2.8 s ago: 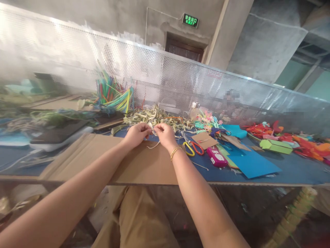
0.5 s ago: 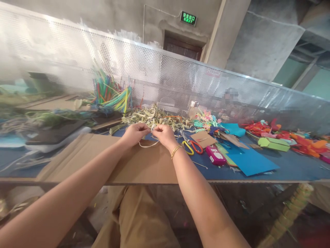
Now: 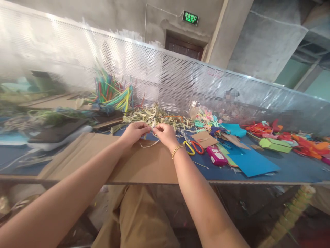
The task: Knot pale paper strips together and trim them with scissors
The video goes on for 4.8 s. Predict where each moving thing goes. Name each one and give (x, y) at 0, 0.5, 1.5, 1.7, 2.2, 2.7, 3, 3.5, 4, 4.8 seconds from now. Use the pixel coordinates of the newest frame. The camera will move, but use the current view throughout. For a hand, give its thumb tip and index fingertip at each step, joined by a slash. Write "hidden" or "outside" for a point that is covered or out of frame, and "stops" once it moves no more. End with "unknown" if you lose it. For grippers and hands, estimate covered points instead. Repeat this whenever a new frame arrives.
left hand: (153, 129)/(149, 132) (153, 128)/(149, 128) (154, 129)/(151, 128) (154, 129)/(152, 128) (153, 129)/(150, 129) (153, 129)/(156, 122) (153, 131)/(150, 130) (154, 130)/(153, 126) (154, 131)/(152, 131) (153, 130)/(152, 130)
right hand: (152, 130)/(153, 133) (152, 130)/(153, 131) (155, 128)/(156, 131) (155, 128)/(156, 131) (154, 129)/(157, 133) (154, 129)/(157, 133) (154, 130)/(157, 133) (155, 129)/(158, 134) (154, 125)/(157, 129) (157, 122)/(159, 125)

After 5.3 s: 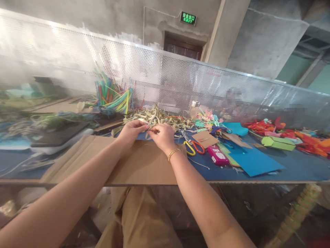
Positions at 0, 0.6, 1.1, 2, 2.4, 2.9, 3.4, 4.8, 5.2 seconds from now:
right hand: (148, 131)/(151, 134) (151, 130)/(152, 133) (154, 128)/(155, 130) (153, 132)/(154, 133) (153, 131)/(155, 133) (154, 130)/(155, 132) (156, 129)/(157, 131) (153, 128)/(153, 130) (152, 129)/(153, 128)

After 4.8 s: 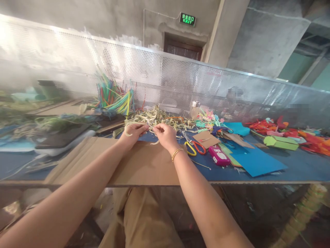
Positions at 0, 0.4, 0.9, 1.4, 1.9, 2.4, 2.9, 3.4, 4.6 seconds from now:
left hand: (150, 127)/(148, 131) (149, 126)/(148, 130) (149, 125)/(146, 125) (146, 121)/(146, 125) (149, 128)/(149, 127) (149, 127)/(151, 125) (149, 126)/(150, 125) (151, 127)/(149, 127) (146, 125)/(142, 123)
right hand: (153, 128)/(154, 131) (153, 130)/(153, 129) (151, 131)/(150, 132) (156, 129)/(153, 129) (153, 131)/(153, 131) (157, 126)/(157, 128) (152, 129)/(153, 131) (153, 129)/(152, 131) (145, 134)/(146, 136)

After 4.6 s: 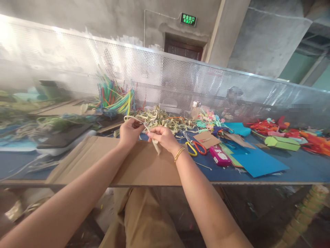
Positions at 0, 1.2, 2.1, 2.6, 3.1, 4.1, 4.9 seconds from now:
pale knotted paper strips: (146, 129) (146, 127) (149, 125) (151, 125) (152, 125) (153, 128) (151, 126)
left hand: (147, 125)/(143, 123) (146, 125)/(146, 124) (150, 126)/(149, 126) (153, 128)/(151, 127) (153, 129)/(151, 126) (157, 134)/(153, 130) (152, 126)/(150, 127)
right hand: (146, 134)/(146, 136) (149, 131)/(150, 129) (153, 128)/(151, 128) (154, 127)/(155, 129) stops

